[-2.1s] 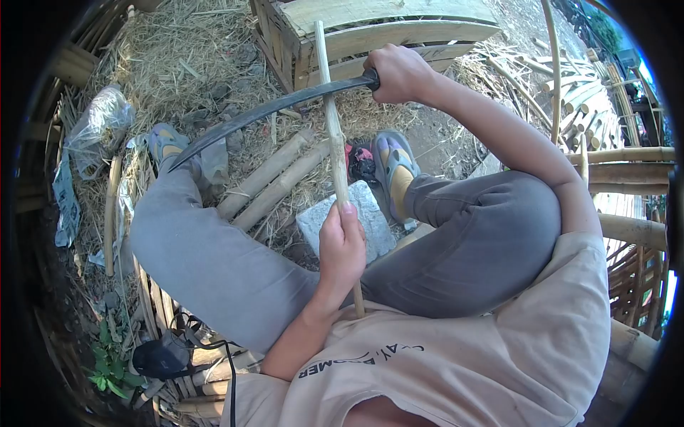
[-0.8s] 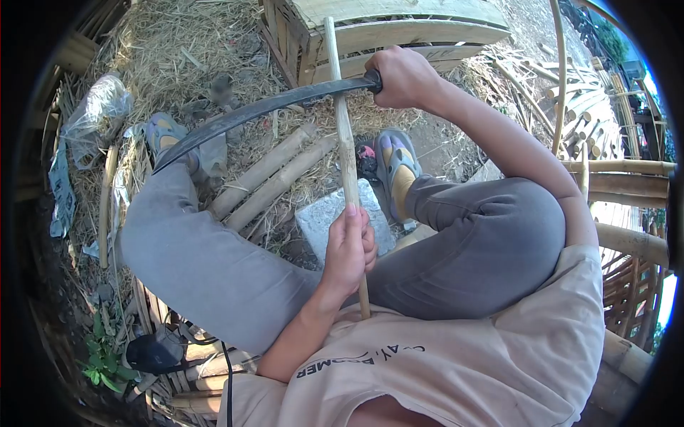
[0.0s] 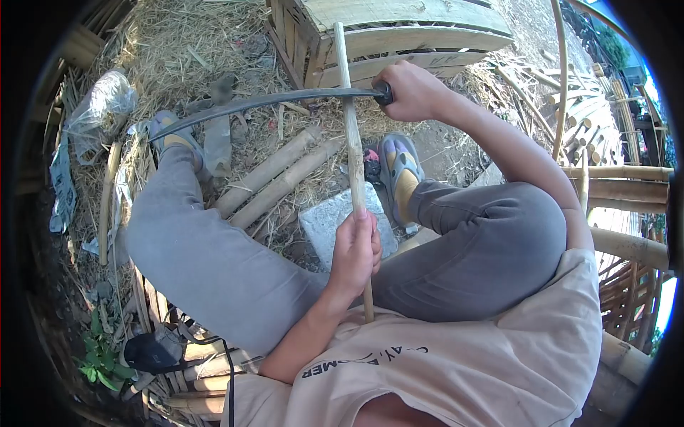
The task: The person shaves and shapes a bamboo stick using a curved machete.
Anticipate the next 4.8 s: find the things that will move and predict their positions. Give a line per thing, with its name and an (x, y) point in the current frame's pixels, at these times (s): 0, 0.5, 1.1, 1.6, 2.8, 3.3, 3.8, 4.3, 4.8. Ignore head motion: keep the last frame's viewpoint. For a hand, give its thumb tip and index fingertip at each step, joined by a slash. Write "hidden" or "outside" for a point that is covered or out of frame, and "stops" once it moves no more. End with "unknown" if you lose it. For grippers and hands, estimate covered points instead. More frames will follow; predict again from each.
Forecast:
bamboo stick: (356, 171) (355, 170) (352, 173) hidden (352, 185) (364, 170) (362, 189) (353, 178) (354, 174)
curved machete: (284, 97) (296, 76) (303, 90) (305, 76) (340, 29) (296, 52) (316, 75) (312, 59) (306, 53)
right hand: (392, 102)/(387, 97) (395, 89)/(394, 81) (406, 91)/(397, 83) (404, 82)/(401, 72) (427, 58)/(429, 53) (412, 70)/(413, 66) (409, 86)/(408, 82) (409, 82)/(405, 78) (402, 74)/(400, 65)

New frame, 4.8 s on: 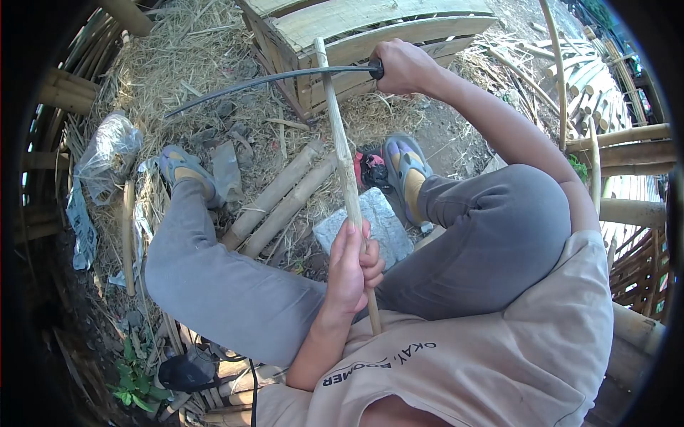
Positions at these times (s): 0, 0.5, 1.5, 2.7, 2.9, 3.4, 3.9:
bamboo stick: (349, 186) (348, 185) (346, 189) (339, 177) (338, 181) stops
curved machete: (289, 74) (306, 46) (281, 78) outside outside (289, 102) (287, 82)
left hand: (350, 221)/(368, 234) (350, 221)/(366, 236) (351, 221)/(365, 238) (349, 232)/(363, 248) (345, 225)/(359, 240) (351, 220)/(362, 229) (351, 224)/(349, 227)
right hand: (385, 76)/(382, 68) (395, 58)/(395, 52) (376, 71)/(374, 62) outside outside (383, 87)/(385, 82) (384, 81)/(385, 74)

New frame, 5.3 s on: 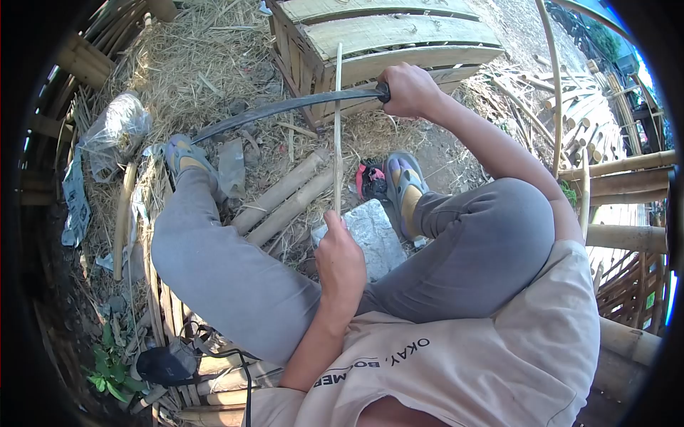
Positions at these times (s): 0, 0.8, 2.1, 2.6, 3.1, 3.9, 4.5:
curved machete: (301, 101) (294, 122) (314, 33) (299, 87) (321, 50) (305, 87) (329, 51)
left hand: (343, 223)/(338, 223) (344, 226)/(337, 227) (345, 228)/(339, 227) (345, 228)/(339, 228) (343, 233)/(339, 234) (353, 221)/(352, 224) (349, 229)/(346, 229)
right hand: (392, 101)/(387, 94) (384, 107)/(382, 99) (404, 70)/(403, 66) (388, 91)/(386, 85) (403, 63)/(401, 56) (397, 95)/(392, 89) (406, 72)/(404, 66)

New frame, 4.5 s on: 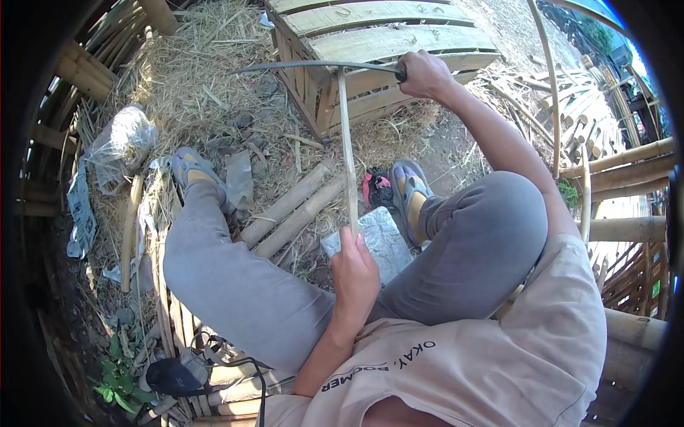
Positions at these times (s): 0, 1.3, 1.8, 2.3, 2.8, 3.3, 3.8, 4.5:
bamboo stick: (352, 196) (359, 190) (358, 189) (358, 193) (398, 182) (376, 178) (395, 190) (380, 188)
curved machete: (333, 63) (323, 68) (300, 111) (321, 90) (407, 24) (400, 15) (379, 37) (369, 54)
left hand: (361, 235)/(358, 235) (367, 235)/(364, 236) (365, 235)/(364, 236) (363, 238)/(359, 237) (380, 250)/(376, 250) (377, 232)/(374, 233) (390, 245)/(388, 247) (389, 224)/(391, 229)
right hand: (408, 82)/(406, 76) (406, 88)/(401, 82) (388, 110)/(385, 104) (401, 92)/(400, 88) (450, 58)/(448, 51) (453, 69)/(464, 74) (460, 78)/(462, 77) (456, 74)/(462, 72)

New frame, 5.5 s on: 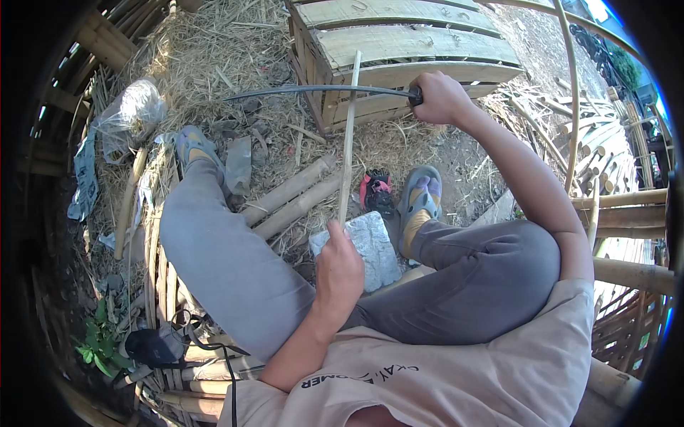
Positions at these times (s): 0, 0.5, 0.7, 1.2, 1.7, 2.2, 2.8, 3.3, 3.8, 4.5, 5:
bamboo stick: (345, 190) (345, 190) (345, 191) (344, 192) (343, 196) (345, 196) (341, 200) (341, 205) (352, 205) (358, 199) (359, 198)
curved machete: (333, 88) (314, 83) (310, 83) (305, 85) (306, 82) (306, 80) (315, 83) (419, 8) (329, 88) (363, 38) (312, 102)
left hand: (347, 233)/(341, 231) (349, 236)/(342, 234) (348, 237)/(342, 236) (345, 240)/(344, 240) (345, 246)/(343, 243) (348, 248)/(347, 247) (343, 250)/(338, 248) (341, 251)/(339, 243) (351, 247)/(354, 245) (356, 251)/(358, 248) (358, 243)/(356, 240)
right hand: (420, 105)/(421, 101) (391, 95)/(400, 88) (387, 97)/(396, 91) (384, 97)/(395, 93) (389, 95)/(397, 92) (397, 96)/(398, 87) (400, 88)/(403, 77) (446, 49)/(447, 44) (418, 100)/(417, 94) (437, 83)/(436, 80) (404, 112)/(405, 108)

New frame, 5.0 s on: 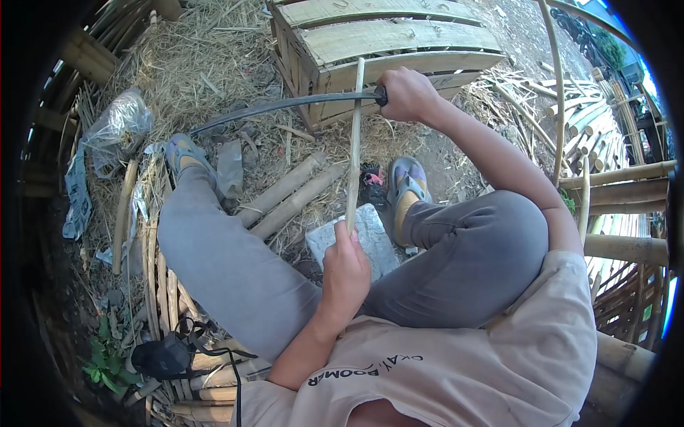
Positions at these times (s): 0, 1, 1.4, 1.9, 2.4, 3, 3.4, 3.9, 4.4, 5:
bamboo stick: (353, 190) (343, 182) (359, 189) (367, 192) (361, 187) (351, 197) (360, 193) (359, 189) (353, 191) (353, 201)
curved machete: (299, 100) (455, 9) (351, 25) (339, 64) (430, 15) (332, 82) (331, 99) (334, 108) (319, 106) (333, 127)
left hand: (355, 234)/(352, 231) (344, 239)/(345, 237) (360, 231)/(361, 233) (364, 241)/(365, 246) (361, 236)/(367, 245) (347, 223)/(357, 226) (357, 225)/(366, 236) (354, 223)/(365, 236) (349, 219)/(355, 243) (350, 225)/(352, 243)
right hand: (390, 104)/(390, 100) (480, 51)/(480, 44) (417, 83)/(429, 83) (420, 97)/(421, 91) (468, 68)/(474, 69) (431, 81)/(432, 69) (417, 103)/(418, 98) (417, 103)/(415, 93) (399, 110)/(406, 100) (413, 123)/(410, 117)

